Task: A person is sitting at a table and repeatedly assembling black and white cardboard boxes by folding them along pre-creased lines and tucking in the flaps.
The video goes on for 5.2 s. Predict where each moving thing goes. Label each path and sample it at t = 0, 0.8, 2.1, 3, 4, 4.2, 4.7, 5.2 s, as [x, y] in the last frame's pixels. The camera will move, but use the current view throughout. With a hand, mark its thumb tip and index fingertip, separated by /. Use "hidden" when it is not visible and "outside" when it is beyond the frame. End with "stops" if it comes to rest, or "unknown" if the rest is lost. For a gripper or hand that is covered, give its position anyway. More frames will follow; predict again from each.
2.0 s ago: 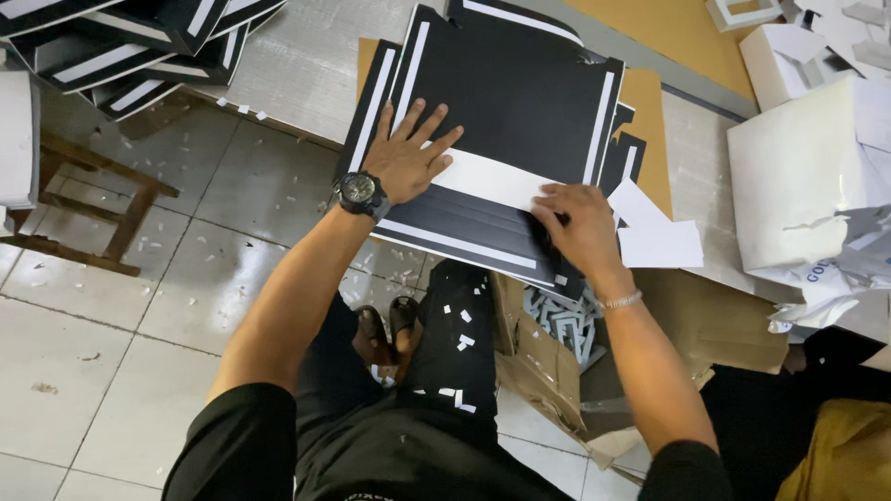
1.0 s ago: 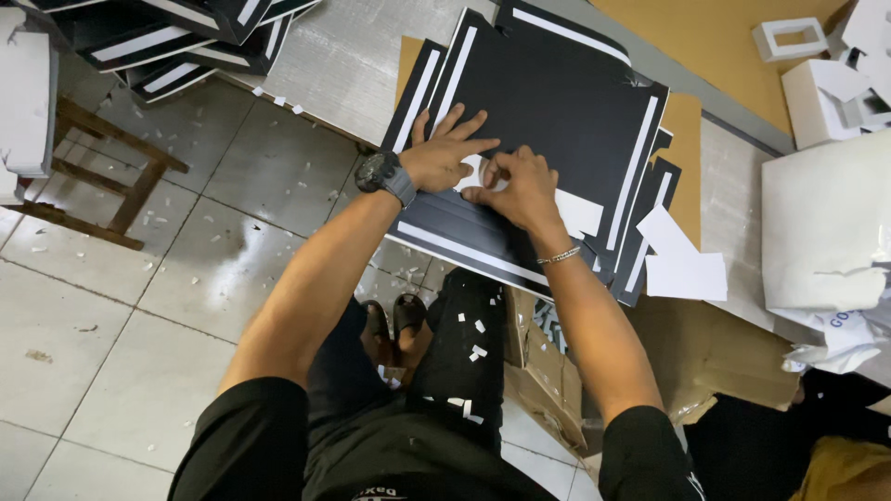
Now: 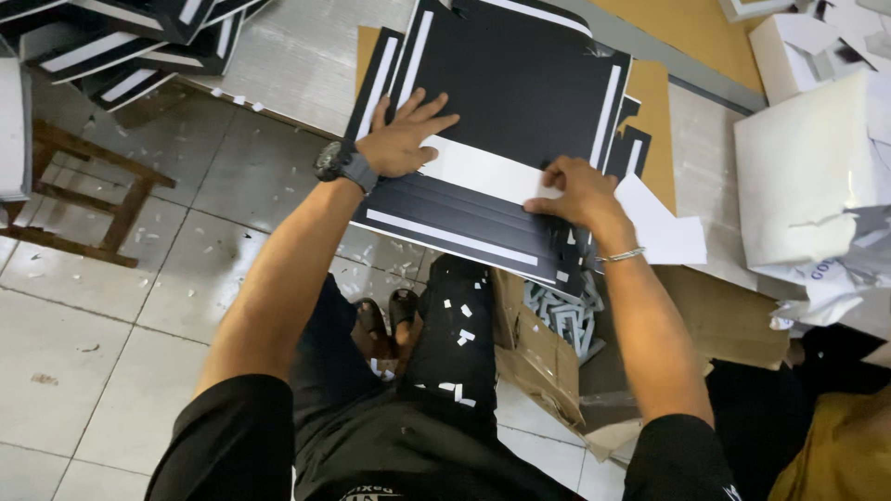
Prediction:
black cardboard box blank with white tape strips: [510, 100] [506, 103] [512, 108] [502, 103] [502, 108] [504, 103] [496, 128] [498, 144]
white paper pieces: [661, 230] [661, 230] [661, 230] [661, 230] [661, 230] [661, 230] [662, 218] [730, 258]
left hand: [434, 154]/[456, 119] [449, 177]/[460, 150] [436, 188]/[465, 168] [459, 165]/[467, 156] [467, 201]/[467, 176] [496, 207]/[507, 170] [478, 188]/[492, 192] [432, 152]/[468, 164]
right hand: [526, 209]/[545, 187] [502, 191]/[504, 168] [510, 238]/[522, 191] [507, 181]/[511, 171] [536, 228]/[551, 193] [547, 220]/[558, 188] [620, 217]/[647, 189] [648, 209]/[715, 169]

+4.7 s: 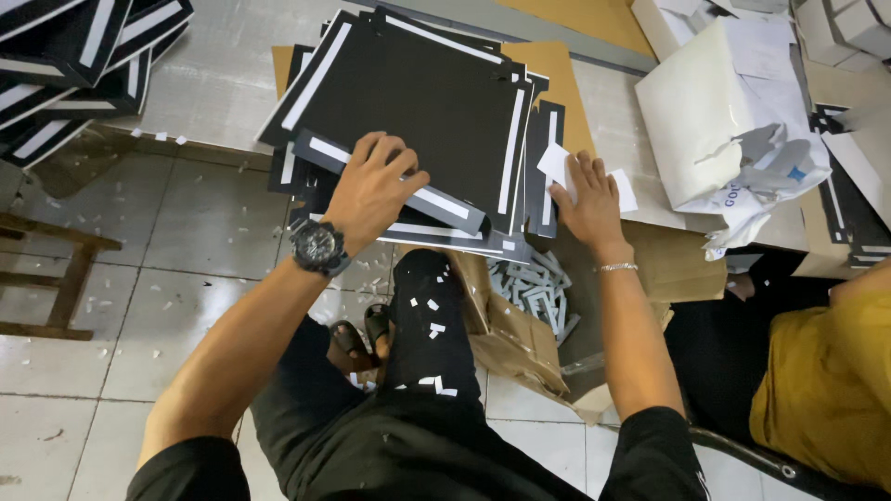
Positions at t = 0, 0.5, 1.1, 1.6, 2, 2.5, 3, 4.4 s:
black cardboard box blank with white tape strips: [411, 118] [408, 128] [441, 116] [442, 111] [445, 100] [445, 104] [439, 100] [440, 111]
white paper pieces: [588, 181] [655, 204] stops
left hand: [407, 177]/[421, 179] [350, 145]/[384, 150] [403, 217]/[407, 171] [398, 163]/[394, 153] [396, 145]/[406, 119] [406, 158]/[404, 122] [406, 175]/[413, 145] [416, 227]/[410, 175]
right hand: [550, 187]/[570, 157] [567, 171]/[615, 124] [486, 202]/[465, 185] [490, 168]/[490, 155] [427, 186]/[434, 132] [473, 206]/[486, 167] [456, 176]/[459, 158] [458, 224]/[471, 177]

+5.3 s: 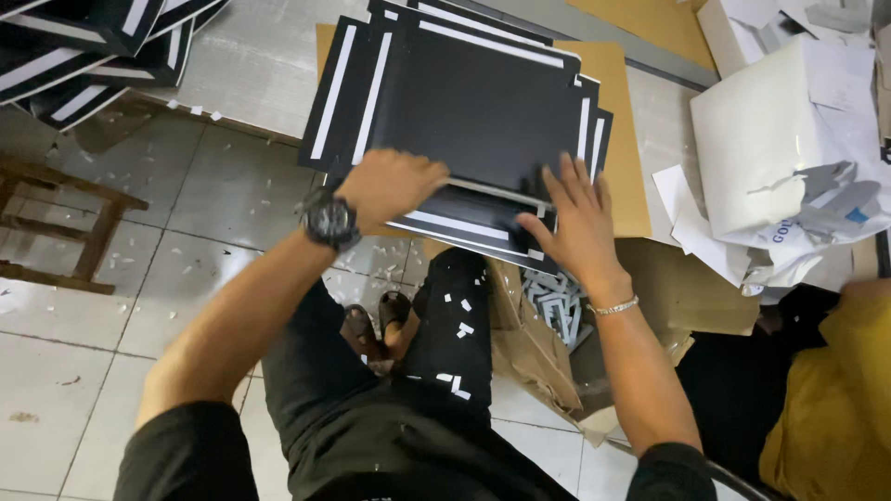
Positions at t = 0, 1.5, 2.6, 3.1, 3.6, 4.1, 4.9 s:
black cardboard box blank with white tape strips: [477, 111] [487, 105] [459, 116] [468, 119] [487, 147] [482, 123] [488, 108]
black cardboard box blank with white tape strips: [448, 146] [448, 146] [444, 136] [423, 131] stops
left hand: [443, 185]/[444, 172] [430, 184]/[442, 161] [434, 151]/[390, 142] [413, 121]/[387, 71] [456, 229]/[461, 171] [440, 197]/[446, 181] [447, 176]/[456, 141]
right hand: [520, 215]/[541, 171] [533, 200]/[543, 173] [503, 265]/[513, 248] [588, 219]/[612, 170] [518, 236]/[504, 203] [499, 210]/[510, 197] [481, 219]/[494, 176]

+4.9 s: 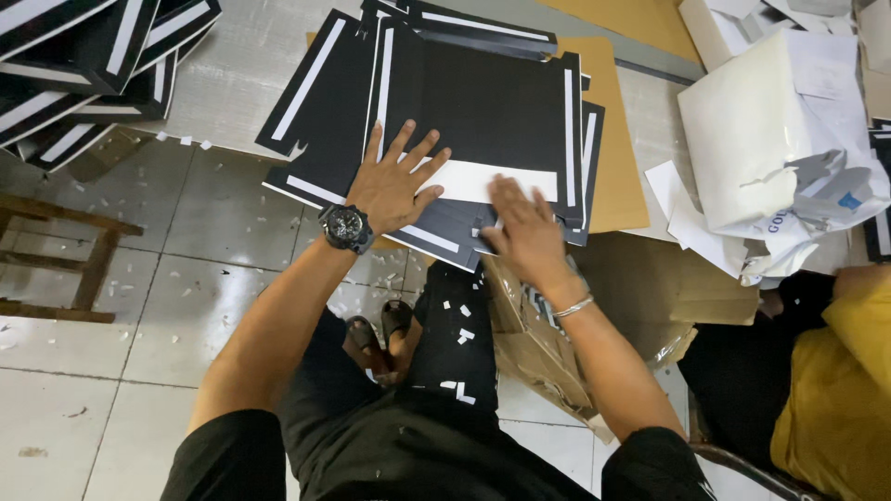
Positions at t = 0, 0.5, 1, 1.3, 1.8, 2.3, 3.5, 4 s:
left hand: [441, 188]/[448, 153] [445, 190]/[455, 158] [442, 187]/[447, 181] [440, 178]/[451, 170] [437, 200]/[453, 182] [428, 226]/[451, 187] [444, 164]/[452, 152] [447, 218]/[449, 181]
right hand: [478, 228]/[487, 185] [492, 200]/[492, 174] [486, 195]/[495, 184] [508, 186]/[505, 178] [506, 213]/[501, 187] [430, 223]/[453, 171] [493, 179]/[500, 162] [482, 231]/[492, 185]

